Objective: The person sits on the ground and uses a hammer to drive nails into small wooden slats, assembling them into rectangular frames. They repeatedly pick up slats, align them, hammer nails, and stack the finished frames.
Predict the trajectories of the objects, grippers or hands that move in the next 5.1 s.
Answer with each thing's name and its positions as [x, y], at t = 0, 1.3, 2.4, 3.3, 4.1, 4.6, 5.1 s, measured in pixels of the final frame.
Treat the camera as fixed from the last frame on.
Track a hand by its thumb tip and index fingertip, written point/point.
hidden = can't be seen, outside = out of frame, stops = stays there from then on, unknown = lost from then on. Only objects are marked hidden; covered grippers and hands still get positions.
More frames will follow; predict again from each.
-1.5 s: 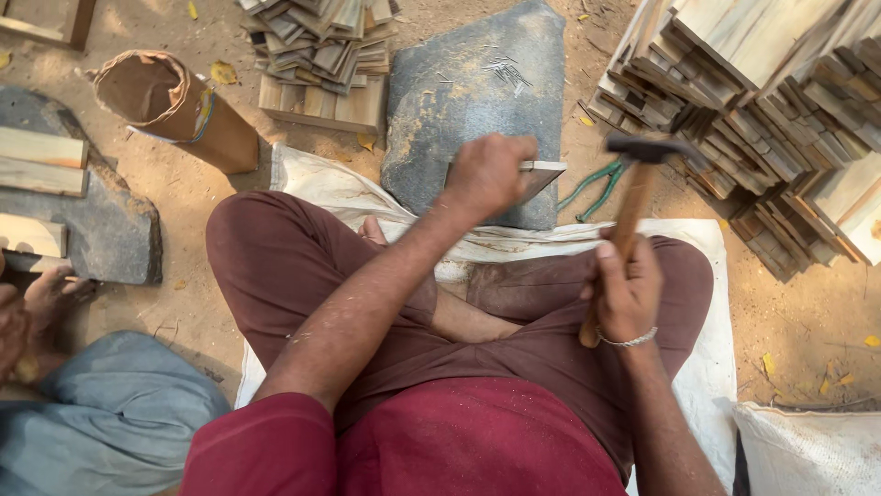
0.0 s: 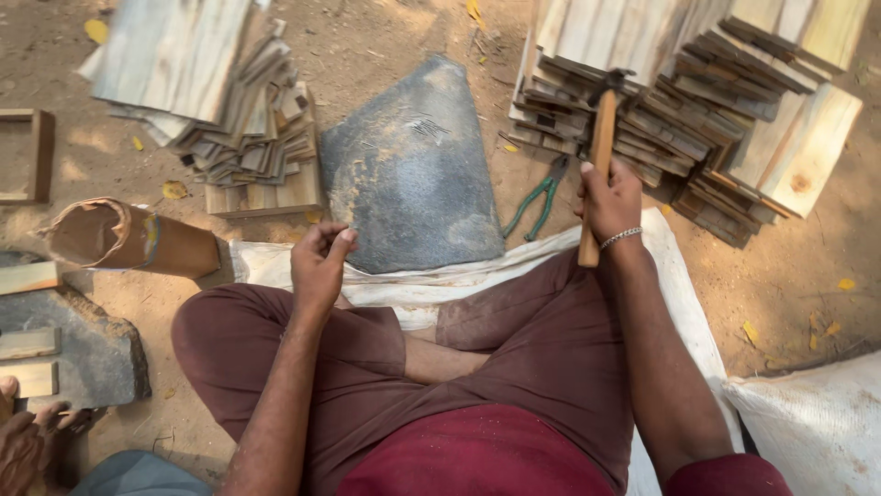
wooden-handled hammer: [600, 158] [426, 291] [453, 292] [487, 260] [453, 260] [457, 254] [461, 255]
pale wooden slat: [213, 58] [209, 84] [400, 222] [414, 227] [410, 212] stops
narrow brown-streaked wooden slat: [175, 52] [182, 72] [398, 200] [406, 203] stops
gray-grained wooden slat: [134, 47] [138, 58] [389, 177] [396, 179] stops
left hand: [349, 232]/[349, 227] [235, 103]/[120, 99] [393, 242]/[355, 185] [385, 246]/[357, 224] [379, 221]/[369, 209] [413, 127]/[408, 124] [416, 132]/[413, 129]
right hand: [586, 167]/[586, 178] [190, 8]/outside [456, 221]/[472, 199] [489, 234]/[478, 217] [442, 247]/[449, 216] stops

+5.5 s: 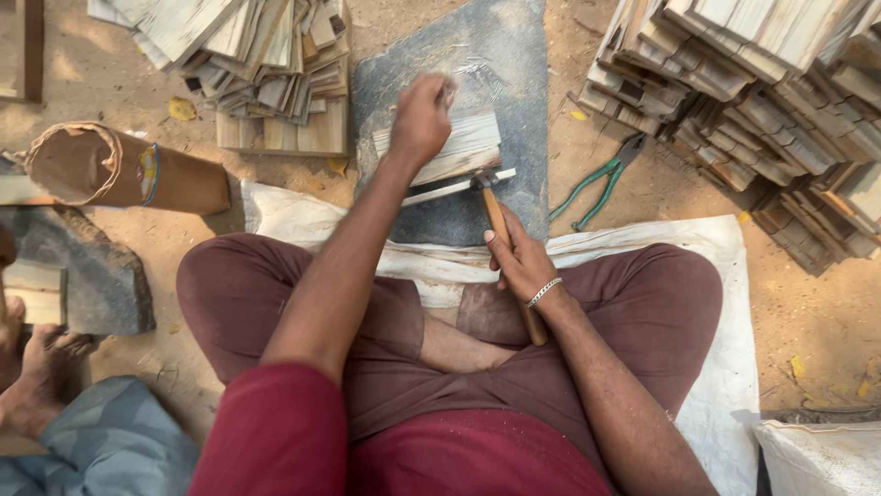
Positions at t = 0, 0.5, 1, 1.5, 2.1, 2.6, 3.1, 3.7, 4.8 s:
wooden-handled hammer: [507, 248] [515, 246] [523, 228] [502, 229] [557, 200] [535, 215] [510, 228] [482, 225] [504, 188]
pale wooden slat: [454, 187] [448, 188] [449, 187] [444, 186] [447, 184] [451, 181] [454, 212] [445, 213] [445, 213]
left hand: [445, 99]/[453, 95] [445, 180]/[444, 179] [449, 178]/[450, 181] [451, 183]/[448, 184] [452, 190]/[446, 166] [451, 192]/[440, 172] [444, 202]/[444, 178] [452, 228]/[438, 205] [423, 205]/[400, 182]
right hand: [489, 235]/[496, 200] [499, 230]/[498, 216] [514, 242]/[524, 214] [494, 250]/[505, 239] [533, 240]/[539, 228] [507, 246]/[517, 241] [495, 234]/[513, 237] [475, 240]/[497, 241] [490, 209]/[511, 192]

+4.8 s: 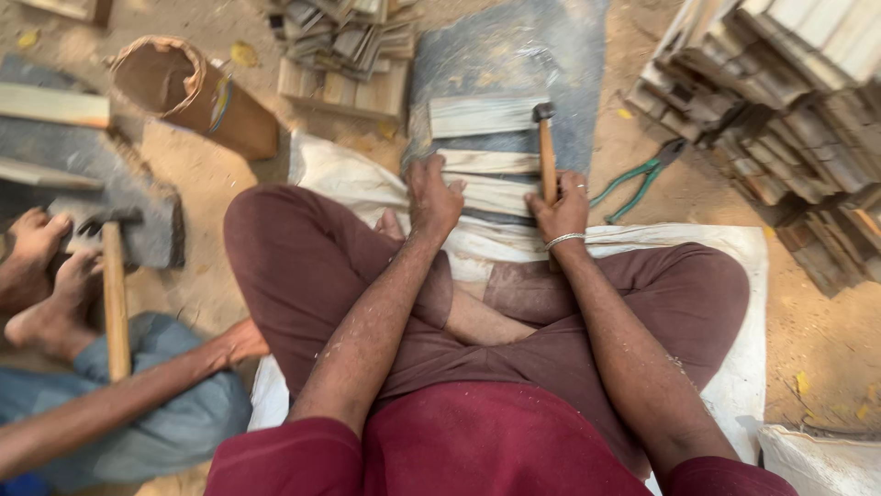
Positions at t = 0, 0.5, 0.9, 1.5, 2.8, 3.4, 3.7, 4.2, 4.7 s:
wooden-handled hammer: [548, 176] [593, 143] [570, 100] [611, 216] [574, 200] [670, 228] [556, 210] stops
pale wooden slat: [485, 196] [497, 199] [495, 199] [517, 192] [505, 161] [506, 176] stops
narrow brown-streaked wooden slat: [487, 163] [496, 166] [496, 166] [518, 175] [505, 157] [507, 167] stops
left hand: [465, 184]/[445, 159] [488, 209]/[491, 175] [483, 205]/[488, 176] [481, 201]/[482, 179] [463, 171]/[475, 159] [469, 170]/[477, 166] [472, 177]/[475, 172] [522, 46]/[516, 47] [506, 59]/[507, 48]
right hand: [530, 196]/[553, 181] [576, 157]/[586, 157] [581, 128]/[582, 120] [586, 215]/[593, 199] [563, 226]/[581, 233] [612, 242]/[618, 230] [544, 238]/[564, 237] [546, 242]/[564, 245] [546, 241]/[566, 246]

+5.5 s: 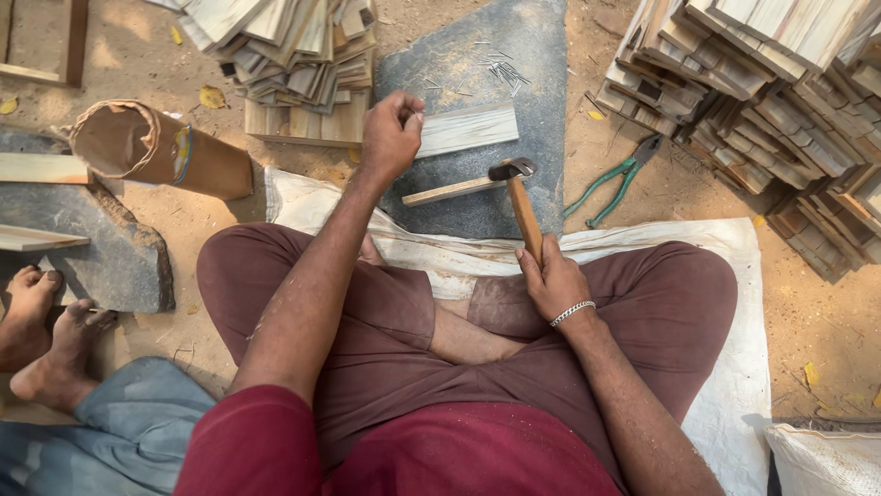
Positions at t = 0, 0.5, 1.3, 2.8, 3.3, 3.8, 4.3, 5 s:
wooden-handled hammer: [527, 223] [531, 225] [527, 216] [526, 214] [554, 212] [520, 217] [601, 236] [540, 216]
narrow brown-streaked wooden slat: [461, 186] [461, 186] [467, 180] [467, 174] [468, 179] [466, 181] [476, 174] [465, 165]
left hand: [416, 116]/[418, 111] [456, 101]/[460, 96] [469, 172]/[469, 170] [468, 172]/[468, 175] [466, 178]/[465, 180] [467, 178]/[463, 179] [441, 197]/[448, 179] [446, 207]/[445, 166]
right hand: [521, 252]/[541, 255] [523, 253]/[542, 254] [519, 248]/[540, 253] [526, 248]/[543, 246] [532, 240]/[544, 241] [520, 250]/[545, 251] [557, 253]/[562, 246] [527, 231]/[546, 207]

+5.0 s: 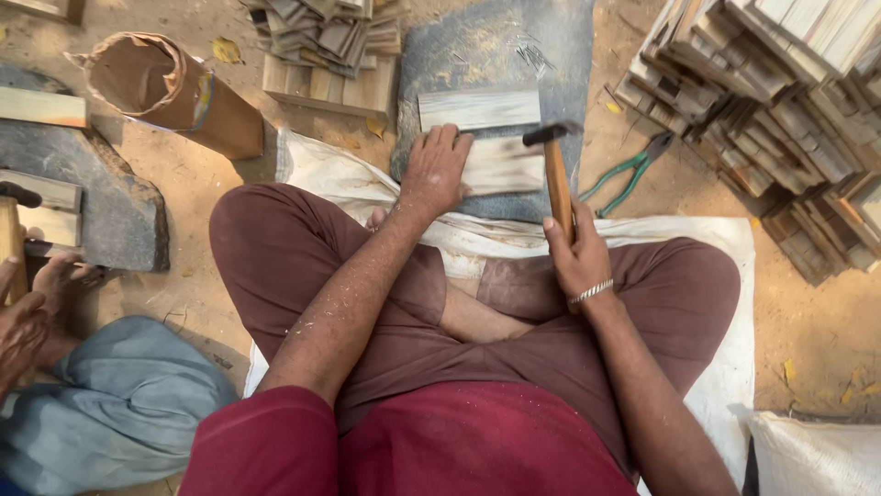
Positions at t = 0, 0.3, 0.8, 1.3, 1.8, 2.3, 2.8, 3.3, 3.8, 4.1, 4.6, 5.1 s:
wooden-handled hammer: [560, 204] [530, 172] [543, 188] [563, 157] [549, 148] [546, 148] [591, 72] [563, 52] [596, 152] [605, 183] [671, 211] [574, 208]
pale wooden slat: [485, 176] [484, 191] [484, 195] [486, 200] [487, 203] [485, 203] [484, 196] [483, 201] [494, 203] [515, 183] [507, 184] [495, 178]
narrow brown-streaked wooden slat: [485, 149] [483, 165] [483, 167] [488, 173] [487, 174] [484, 175] [484, 169] [485, 170] [501, 174] [518, 178] [512, 175] [497, 170]
gray-grained wooden slat: [479, 109] [479, 109] [479, 109] [482, 135] [488, 135] [486, 136] [484, 131] [489, 135] [509, 137] [520, 173] [516, 166] [500, 160]
left hand: [462, 191]/[464, 148] [480, 213]/[480, 163] [497, 175]/[487, 125] [454, 172]/[434, 143] [455, 165]/[435, 140] [473, 193]/[452, 142] [478, 215]/[474, 153] [474, 217]/[477, 157] [471, 148]/[433, 82] [451, 179]/[459, 172] [447, 184]/[457, 174] [450, 178]/[458, 168]
right hand: [547, 217]/[566, 195] [525, 198]/[542, 152] [531, 203]/[543, 186] [532, 179]/[552, 173] [526, 174]/[551, 161] [524, 173]/[547, 157] [579, 101]/[589, 105] [571, 85]/[581, 83] [566, 162]/[575, 159] [577, 185]/[586, 188] [576, 235]/[593, 229] [570, 238]/[587, 234]

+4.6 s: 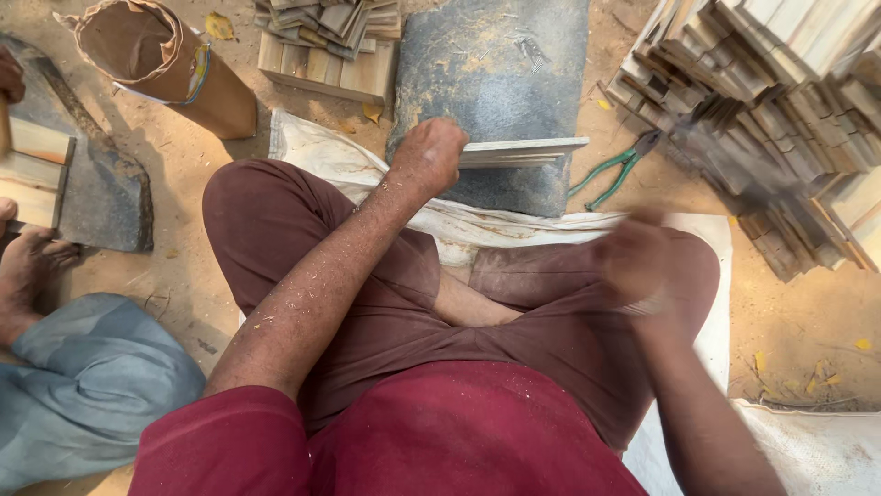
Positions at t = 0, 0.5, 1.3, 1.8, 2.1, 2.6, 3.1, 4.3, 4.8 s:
wooden-handled hammer: [668, 193] [571, 190] [754, 204] [638, 271] [627, 271] [562, 280] [552, 263] stops
pale wooden slat: [507, 163] [495, 155] [617, 151] [793, 55] [852, 37] [852, 37] [852, 37] hidden hidden
narrow brown-streaked wooden slat: [512, 154] [498, 148] [618, 142] [805, 25] [831, 5] [831, 5] [831, 5] hidden hidden
gray-grained wooden slat: [516, 145] [501, 138] [618, 135] outside outside outside outside hidden hidden
bunch of pale wooden slats: hidden hidden outside outside outside outside outside [507, 106] [511, 159]
left hand: [445, 163]/[455, 153] [448, 155]/[457, 146] [612, 147]/[609, 134] outside [648, 124]/[645, 120] outside outside [459, 159]/[431, 101] [493, 128]/[496, 86]
right hand: [574, 215]/[591, 210] [567, 219]/[584, 216] [671, 244]/[669, 238] [602, 278]/[592, 273] [590, 278]/[587, 264] [548, 265]/[567, 229] outside [551, 176]/[573, 140] [638, 325]/[666, 299]

